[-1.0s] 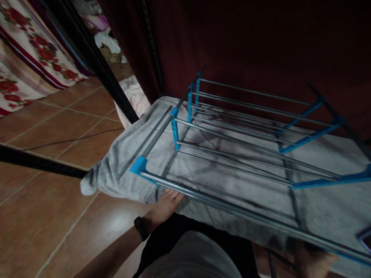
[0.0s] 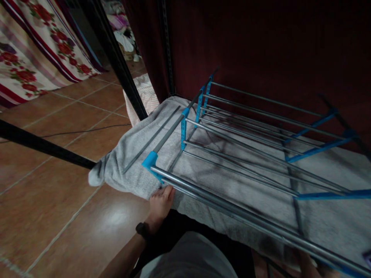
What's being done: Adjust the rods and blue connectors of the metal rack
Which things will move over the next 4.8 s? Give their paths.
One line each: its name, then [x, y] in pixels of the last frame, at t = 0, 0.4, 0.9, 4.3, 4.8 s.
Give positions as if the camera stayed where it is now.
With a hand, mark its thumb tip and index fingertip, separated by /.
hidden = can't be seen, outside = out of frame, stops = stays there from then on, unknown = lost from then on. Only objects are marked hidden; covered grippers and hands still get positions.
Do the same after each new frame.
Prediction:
metal rack with blue connectors: [243, 158] [243, 158] [244, 160] hidden [240, 145]
left hand: [173, 191]/[174, 191] [172, 192]/[174, 187] [169, 186]/[158, 185] unknown

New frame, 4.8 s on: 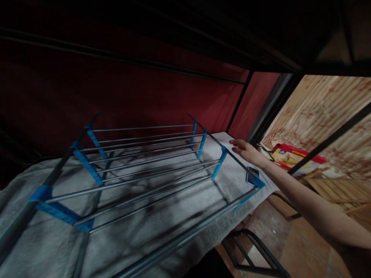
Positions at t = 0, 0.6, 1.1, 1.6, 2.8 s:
metal rack with blue connectors: [154, 178] [163, 165] [164, 163] stops
right hand: [230, 151]/[229, 146] [221, 149]/[221, 153] stops

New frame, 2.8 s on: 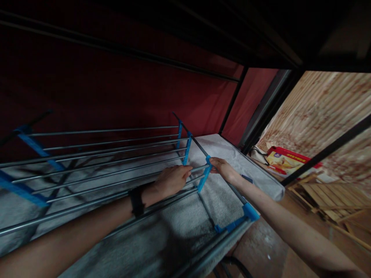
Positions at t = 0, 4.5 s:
metal rack with blue connectors: [132, 181] [130, 190]
left hand: [190, 173]/[193, 173] outside
right hand: [207, 159]/[208, 165] [92, 235]/[95, 236]

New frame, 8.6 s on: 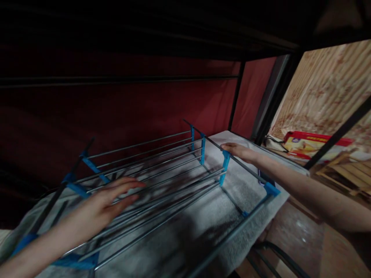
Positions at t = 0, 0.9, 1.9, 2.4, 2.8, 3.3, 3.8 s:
metal rack with blue connectors: [162, 193] [173, 177] [173, 177] [173, 177] [173, 178] [166, 186] [166, 190]
left hand: [148, 193]/[156, 185] [206, 174]/[207, 169] [224, 161]/[223, 162] [223, 161]/[222, 164] [224, 161]/[223, 164] [226, 162]/[224, 163] [226, 165]/[223, 160]

